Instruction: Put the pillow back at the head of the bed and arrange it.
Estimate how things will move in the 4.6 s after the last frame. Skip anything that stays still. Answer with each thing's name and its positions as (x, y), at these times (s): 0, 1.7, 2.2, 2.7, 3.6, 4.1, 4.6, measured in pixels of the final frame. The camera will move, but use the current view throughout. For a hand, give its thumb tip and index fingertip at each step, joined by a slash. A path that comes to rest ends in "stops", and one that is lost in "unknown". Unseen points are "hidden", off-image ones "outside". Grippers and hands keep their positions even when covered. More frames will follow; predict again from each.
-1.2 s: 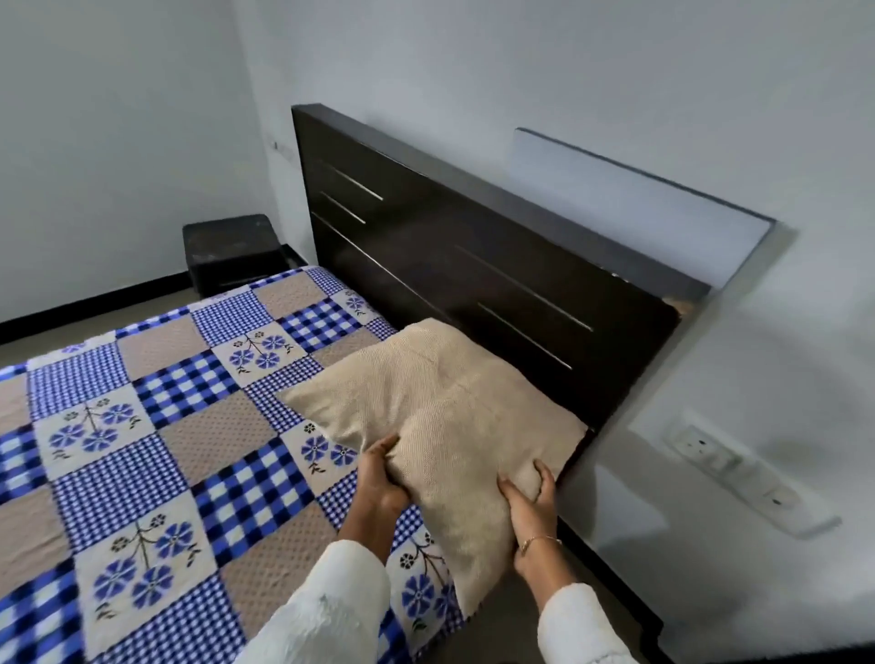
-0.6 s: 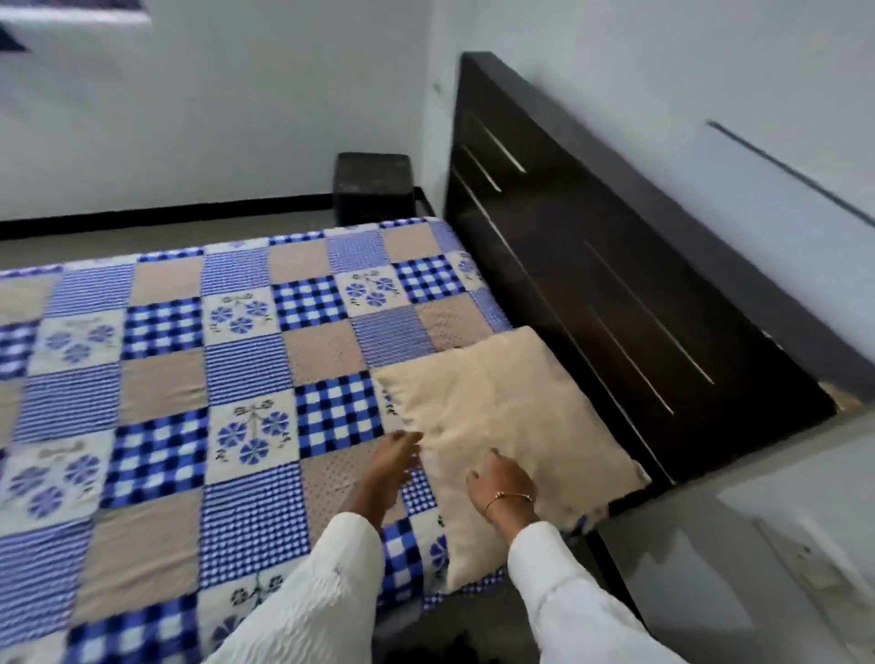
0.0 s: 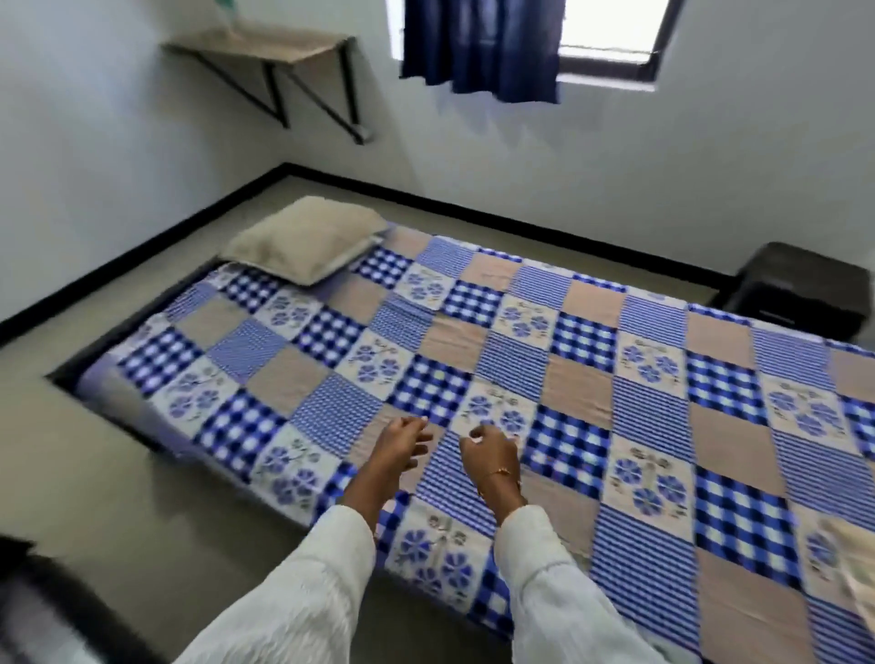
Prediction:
beige square pillow: (306, 237) (271, 194) (329, 211) (477, 253) outside outside outside
left hand: (424, 418)/(430, 427) (248, 223)/(272, 232) unknown
right hand: (462, 437)/(469, 439) (298, 236)/(298, 234) unknown

